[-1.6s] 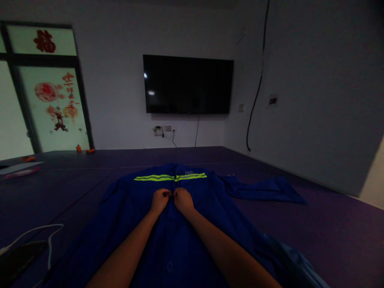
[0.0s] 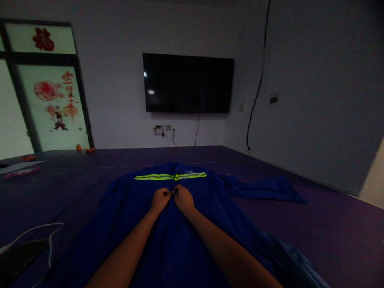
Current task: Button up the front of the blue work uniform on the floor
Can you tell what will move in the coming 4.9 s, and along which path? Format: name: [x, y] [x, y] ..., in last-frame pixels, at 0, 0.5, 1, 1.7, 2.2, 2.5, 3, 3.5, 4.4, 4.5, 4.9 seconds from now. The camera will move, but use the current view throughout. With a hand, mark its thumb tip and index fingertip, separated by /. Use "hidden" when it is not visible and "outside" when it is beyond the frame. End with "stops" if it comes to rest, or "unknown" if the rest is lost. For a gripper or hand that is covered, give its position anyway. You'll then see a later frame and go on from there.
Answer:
left hand: [173, 191]/[171, 197] [174, 192]/[167, 203] [172, 217]/[168, 224] [170, 217]/[171, 222] [169, 220]/[172, 221] [167, 219]/[171, 223] [169, 217]/[171, 223] [171, 218]/[169, 227] stops
right hand: [177, 194]/[175, 190] [175, 197]/[175, 201] [175, 217]/[173, 221] [173, 224]/[173, 224] [174, 225]/[171, 223] [173, 225]/[171, 222] [173, 227]/[172, 223] [173, 227]/[172, 223] [174, 225]/[171, 223] stops

